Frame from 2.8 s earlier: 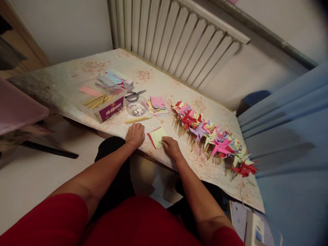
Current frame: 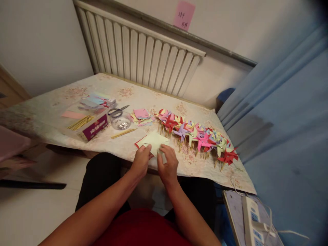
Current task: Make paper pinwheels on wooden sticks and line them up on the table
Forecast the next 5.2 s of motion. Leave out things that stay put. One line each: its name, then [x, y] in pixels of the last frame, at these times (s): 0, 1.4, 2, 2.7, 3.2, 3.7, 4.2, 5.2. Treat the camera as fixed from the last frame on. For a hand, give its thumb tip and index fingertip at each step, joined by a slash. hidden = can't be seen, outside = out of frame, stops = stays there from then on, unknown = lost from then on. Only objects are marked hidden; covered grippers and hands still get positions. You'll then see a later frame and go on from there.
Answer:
pale green pinwheel paper: [155, 142] [162, 159] [162, 160] [162, 162] [159, 164] [161, 164] [169, 154] [170, 155]
right hand: [161, 153]/[160, 148] [163, 156]/[162, 154] [163, 159]/[162, 155] [163, 159]/[162, 156] [169, 157]/[166, 159] [164, 162]/[163, 161] [171, 151]/[171, 150] [171, 152]/[171, 151]

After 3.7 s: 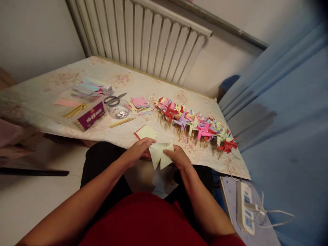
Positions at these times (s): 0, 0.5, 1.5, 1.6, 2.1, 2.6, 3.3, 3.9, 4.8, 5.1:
pale green pinwheel paper: [161, 153] [169, 143] [169, 144] [170, 144] [167, 148] [164, 150] stops
left hand: [154, 142]/[156, 144] [160, 155]/[158, 151] [161, 150]/[159, 153] [156, 148]/[158, 147] [154, 155]/[162, 147] [153, 156]/[159, 156] [158, 151]/[155, 153] [159, 150]/[157, 152] [159, 150]/[156, 146] [160, 150]/[158, 145]
right hand: [163, 151]/[162, 150] [171, 140]/[170, 140] [171, 141]/[171, 140] [171, 141]/[171, 140] [167, 146]/[166, 144] [164, 148]/[164, 146] [162, 150]/[161, 149] [162, 152]/[161, 151] [162, 150]/[161, 149] [162, 150]/[161, 148]

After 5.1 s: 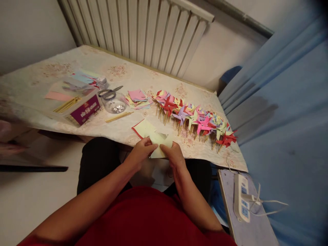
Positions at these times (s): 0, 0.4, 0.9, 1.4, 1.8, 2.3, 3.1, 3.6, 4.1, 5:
right hand: [160, 145]/[159, 143] [159, 145]/[159, 143] [165, 146]/[164, 143] [166, 147]/[169, 143] [167, 149]/[166, 147] [164, 153]/[159, 152] [159, 154]/[160, 154] [159, 149]/[160, 153] [160, 149]/[162, 152] [160, 147]/[162, 151]

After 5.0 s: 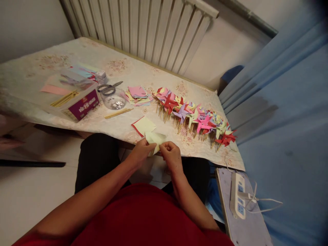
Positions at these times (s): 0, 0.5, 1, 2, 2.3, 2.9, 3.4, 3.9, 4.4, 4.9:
pale green pinwheel paper: [155, 142] [161, 152] [161, 153] [158, 144] [158, 144] [156, 145] [157, 145] [156, 144] stops
left hand: [157, 145]/[160, 141] [157, 154]/[160, 152] [156, 157]/[159, 156] [159, 145]/[159, 142] [159, 145]/[159, 142] [158, 145]/[158, 141] [159, 145]/[159, 143] stops
right hand: [161, 145]/[162, 148] [166, 145]/[165, 143] [160, 155]/[160, 156] [159, 144]/[158, 143] [158, 144]/[158, 143] [162, 147]/[162, 144] [165, 150]/[163, 147] [160, 153]/[157, 153] [160, 148]/[162, 153] [160, 147]/[163, 150]

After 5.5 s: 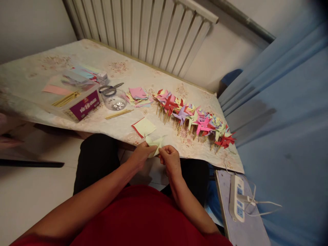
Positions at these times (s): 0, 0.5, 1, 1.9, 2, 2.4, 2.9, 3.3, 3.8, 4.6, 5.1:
pale green pinwheel paper: [156, 144] [156, 145] [155, 146] [159, 151] [158, 152] [157, 152] [157, 147] [156, 146] [154, 146] stops
left hand: [159, 147]/[161, 146] [159, 148]/[160, 145] [158, 148]/[159, 144] [156, 153]/[156, 153] [157, 154]/[157, 154] [155, 156]/[156, 155] [159, 147]/[158, 145] stops
right hand: [160, 148]/[161, 152] [158, 149]/[161, 152] [157, 149]/[160, 153] [161, 150]/[161, 145] [159, 152]/[159, 151] [159, 154]/[160, 157] [160, 145]/[161, 148] [158, 145]/[159, 147] [159, 147]/[159, 143] [161, 156]/[155, 155] [157, 151]/[158, 153]

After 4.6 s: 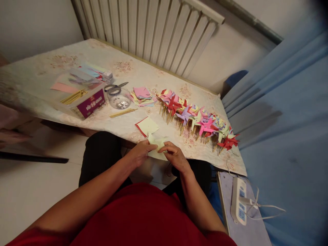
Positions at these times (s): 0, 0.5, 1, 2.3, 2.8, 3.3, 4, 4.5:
pale green pinwheel paper: [157, 147] [156, 145] [156, 145] [157, 143] [157, 144] [159, 144] [155, 134] [146, 114]
left hand: [160, 147]/[161, 145] [160, 147]/[162, 143] [161, 146]/[162, 143] [159, 147]/[161, 144] [160, 146]/[162, 143] [163, 146]/[164, 144] [155, 134]/[157, 132] [147, 113]/[149, 113]
right hand: [164, 155]/[159, 154] [161, 150]/[161, 152] [162, 149]/[163, 151] [162, 148]/[162, 151] [163, 145]/[163, 147] [161, 145]/[162, 147] [159, 132]/[159, 136] [167, 134]/[167, 137]

